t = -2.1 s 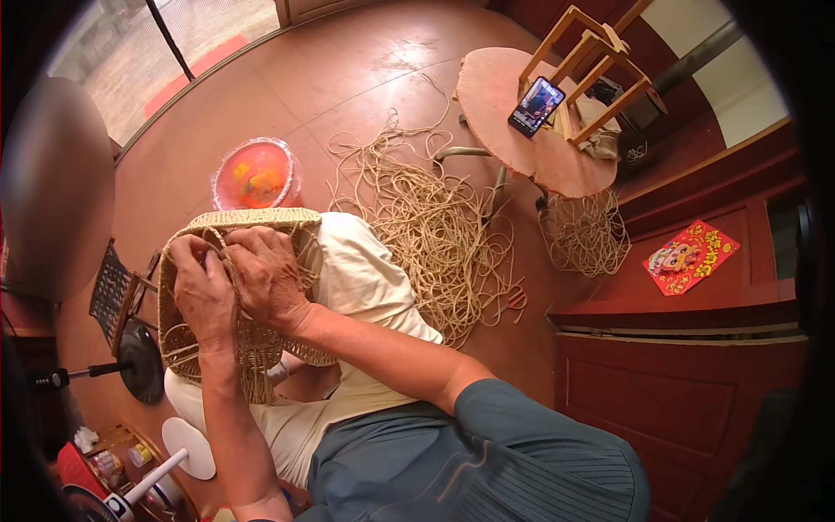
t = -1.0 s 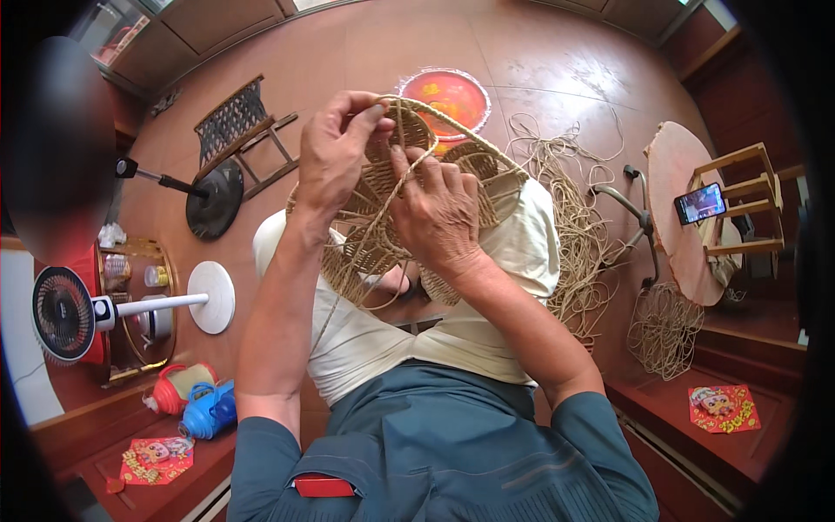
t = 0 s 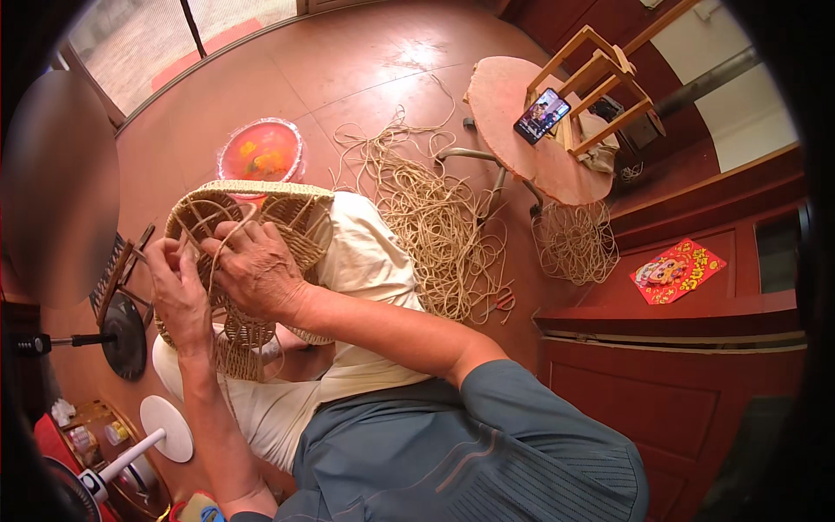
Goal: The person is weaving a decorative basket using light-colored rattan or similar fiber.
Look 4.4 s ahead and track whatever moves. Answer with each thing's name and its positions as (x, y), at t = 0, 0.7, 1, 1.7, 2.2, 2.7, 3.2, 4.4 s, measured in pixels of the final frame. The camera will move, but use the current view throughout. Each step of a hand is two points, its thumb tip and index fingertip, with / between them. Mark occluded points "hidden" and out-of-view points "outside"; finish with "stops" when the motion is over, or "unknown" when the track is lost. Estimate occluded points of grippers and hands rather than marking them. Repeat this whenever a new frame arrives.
rattan weaving strand: (215, 261) (128, 329) (126, 351) (169, 342) (167, 312) (186, 254) (227, 211) (254, 193)
left hand: (188, 248)/(178, 242) (85, 408)/(76, 395) (76, 451)/(69, 442) (144, 406)/(149, 400) (161, 392)/(173, 384) (191, 303)/(188, 294) (215, 237)/(210, 235) (240, 228)/(235, 216)
right hand: (223, 268)/(209, 241) (190, 270)/(191, 260) (186, 264)/(175, 247) (189, 265)/(162, 229) (192, 262)/(172, 212) (210, 230)/(206, 218) (238, 168)/(235, 159) (281, 184)/(273, 152)

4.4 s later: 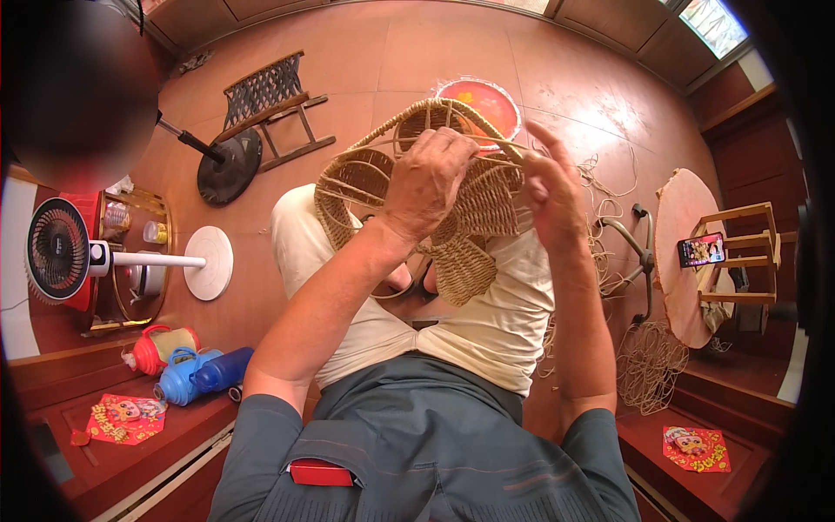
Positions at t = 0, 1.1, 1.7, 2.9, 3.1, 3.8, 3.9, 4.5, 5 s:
woven rattan basket: (424, 198) (440, 200) (457, 202) (431, 197) stops
rattan weaving strand: (498, 142) (538, 189) (444, 143) (502, 314) (510, 357) (541, 264) (540, 262) (491, 181) (506, 196)
left hand: (467, 159)/(473, 147) (469, 133)/(460, 121) (420, 151)/(412, 145) (478, 383)/(479, 378) (476, 337)/(475, 326) (454, 140)/(447, 129) (449, 142)/(442, 132) (407, 72)/(407, 67) (434, 124)/(425, 116)
right hand: (530, 155)/(528, 124) (607, 240)/(612, 226) (462, 173)/(470, 155) (485, 147)/(491, 150) (482, 147)/(477, 149) (469, 165)/(472, 151) (470, 166)/(475, 150) (432, 194)/(450, 142) (432, 182)/(441, 145)

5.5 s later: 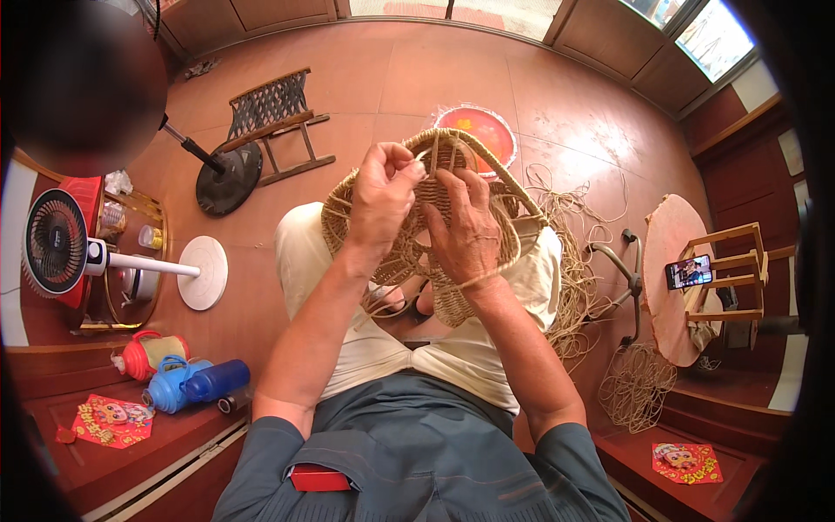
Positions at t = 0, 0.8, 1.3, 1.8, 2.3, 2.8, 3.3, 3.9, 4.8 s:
rattan weaving strand: (509, 228) (227, 194) (233, 192) (237, 195) (262, 191) (376, 188) (467, 176) (461, 127) (421, 129)
left hand: (418, 161)/(408, 153) (159, 196)/(158, 209) (142, 203)/(146, 213) (149, 204)/(156, 207) (207, 221)/(218, 219) (329, 204)/(331, 195) (427, 180)/(430, 171) (448, 170)/(445, 166) (436, 223)/(439, 212)
right hand: (435, 206)/(446, 171) (392, 169)/(399, 173) (384, 163)/(389, 127) (374, 160)/(386, 121) (372, 167)/(394, 122) (417, 166)/(422, 148) (512, 162)/(510, 153) (489, 179)/(498, 153) (457, 215)/(476, 174)

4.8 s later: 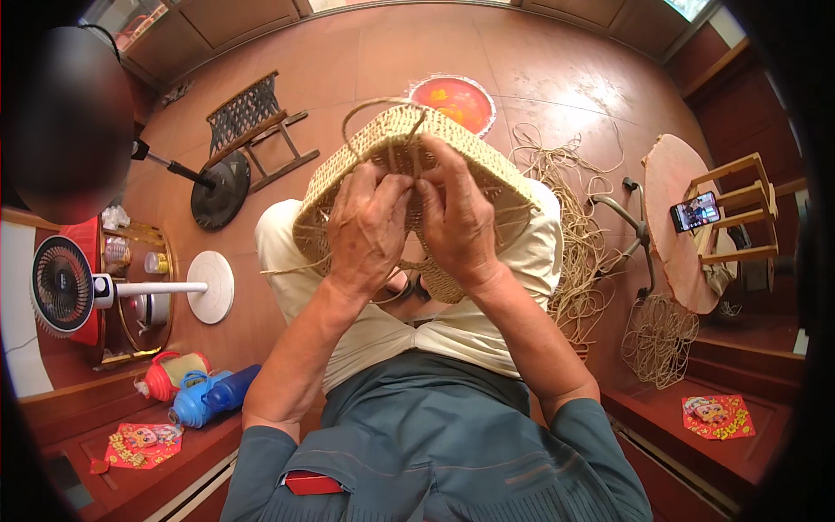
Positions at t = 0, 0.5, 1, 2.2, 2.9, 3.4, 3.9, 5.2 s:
woven rattan basket: (411, 202) (414, 199) (417, 197) (423, 207) (431, 203) (435, 201) (436, 205) (425, 195)
rattan weaving strand: (372, 104) (403, 99) (551, 167) (486, 155) (443, 124) (446, 138) (427, 134) (417, 87)
left hand: (406, 194)/(407, 183) (413, 171)/(414, 157) (445, 157)/(440, 152) (436, 146)/(428, 144) (433, 136)/(436, 126) (433, 142)/(427, 138) (407, 159)/(402, 155) (394, 138)/(391, 131)
right hand: (427, 183)/(433, 136) (457, 162)/(467, 146) (623, 172)/(635, 170) (448, 159)/(446, 149) (456, 143)/(458, 136) (455, 146)/(459, 135) (448, 165)/(441, 146) (414, 167)/(410, 150)

